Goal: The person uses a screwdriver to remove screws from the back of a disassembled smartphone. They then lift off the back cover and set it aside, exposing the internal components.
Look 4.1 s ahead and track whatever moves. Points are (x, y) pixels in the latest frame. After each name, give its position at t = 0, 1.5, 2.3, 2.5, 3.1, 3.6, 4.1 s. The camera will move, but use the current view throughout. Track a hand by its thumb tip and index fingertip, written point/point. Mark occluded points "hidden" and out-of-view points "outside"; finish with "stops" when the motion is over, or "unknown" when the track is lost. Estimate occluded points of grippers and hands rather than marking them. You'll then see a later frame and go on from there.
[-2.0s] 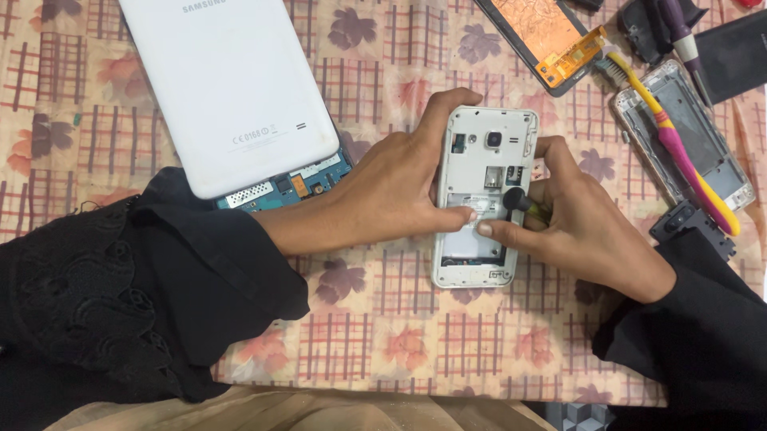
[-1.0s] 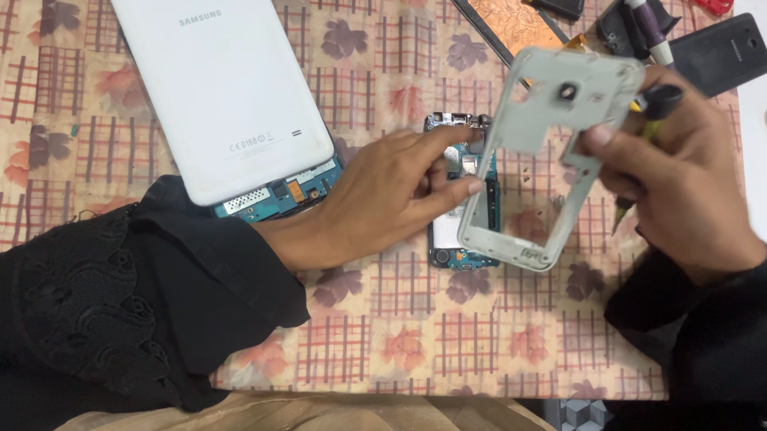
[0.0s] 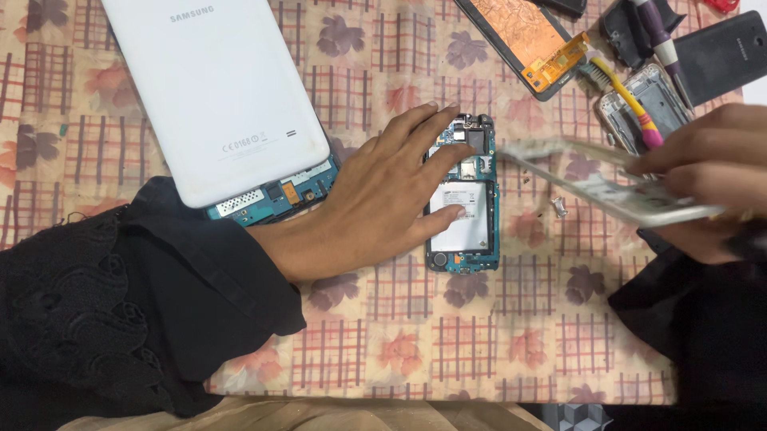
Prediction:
white phone back housing frame: (611, 182) (578, 175) stops
opened smartphone body: (461, 194) (462, 200) (452, 207) stops
black and green screwdriver: hidden (508, 296) (520, 307) (520, 307) (526, 312) (522, 305) (492, 316)
small blue motherboard: (467, 153) (468, 159) (460, 169) (460, 169) (467, 152) (472, 159) (472, 165)
left hand: (454, 212)/(462, 147) (445, 190)/(461, 151) (437, 191)/(459, 152) (440, 189)/(461, 152) (449, 167)/(454, 140) (456, 186)/(456, 148) (454, 199)/(457, 154)
right hand: (644, 221)/(669, 191) (506, 284)/(477, 239) (482, 298)/(461, 261) (480, 297)/(464, 260) (488, 307)/(463, 272) (473, 304)/(465, 271) (460, 291)/(451, 257)

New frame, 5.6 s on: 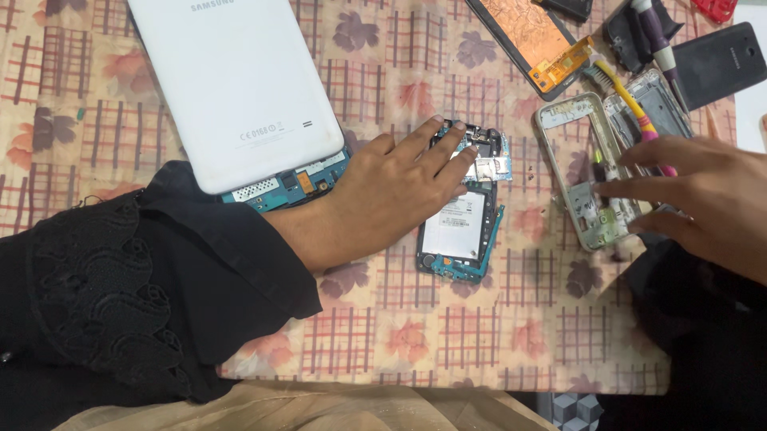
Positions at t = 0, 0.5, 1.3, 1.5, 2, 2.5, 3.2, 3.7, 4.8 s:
opened smartphone body: (461, 204) (460, 205) (456, 207) (453, 207) (453, 209) (457, 208) (454, 207) (453, 216) (450, 230)
yellow and pink toothbrush: (645, 127) (645, 127) (645, 127) (645, 127) (645, 127) (645, 127) (644, 135) (653, 158) (566, 190)
small blue motherboard: (479, 159) (476, 160) (470, 165) (463, 165) (463, 167) (467, 168) (463, 162) (468, 175) (469, 172)
left hand: (456, 189)/(459, 148) (455, 188)/(448, 146) (452, 195)/(466, 131) (447, 192)/(461, 130) (447, 195)/(462, 130) (453, 201)/(465, 131) (445, 190)/(468, 131) (444, 197)/(461, 118) (441, 183)/(449, 142)
right hand: (629, 234)/(589, 195) (630, 167)/(621, 157) (472, 293)/(479, 248) (462, 289)/(467, 256) (461, 289)/(467, 262) (467, 282)/(474, 254) (628, 163)/(651, 145) (626, 171)/(643, 158) (554, 221)/(549, 203)

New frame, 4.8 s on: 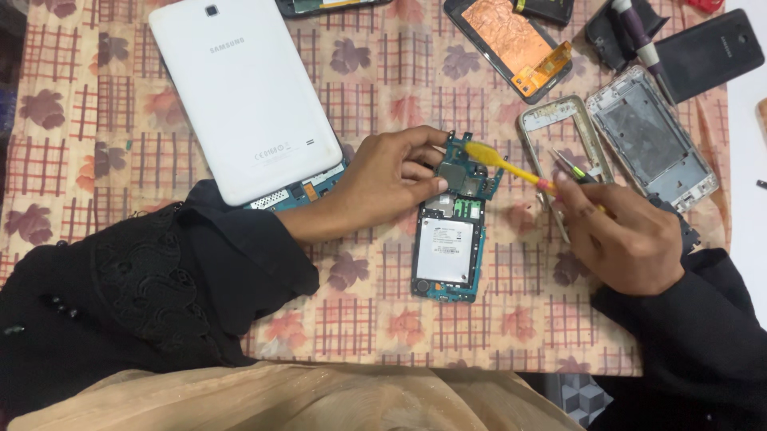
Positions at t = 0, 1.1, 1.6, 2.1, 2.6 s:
opened smartphone body: (449, 233) (449, 233) (449, 233) (449, 233) (454, 217)
yellow and pink toothbrush: (545, 186) (569, 185) (514, 298) (504, 289) (495, 303)
small blue motherboard: (466, 171) (459, 159) (445, 119) (410, 76) (405, 80)
left hand: (438, 183)/(445, 143) (435, 177)/(442, 137) (427, 159)/(409, 72) (429, 164)/(408, 71) (457, 236)/(472, 219)
right hand: (551, 215)/(545, 197) (585, 199)/(588, 182) (515, 294)/(515, 270) (499, 294)/(494, 261) (494, 301)/(482, 269)

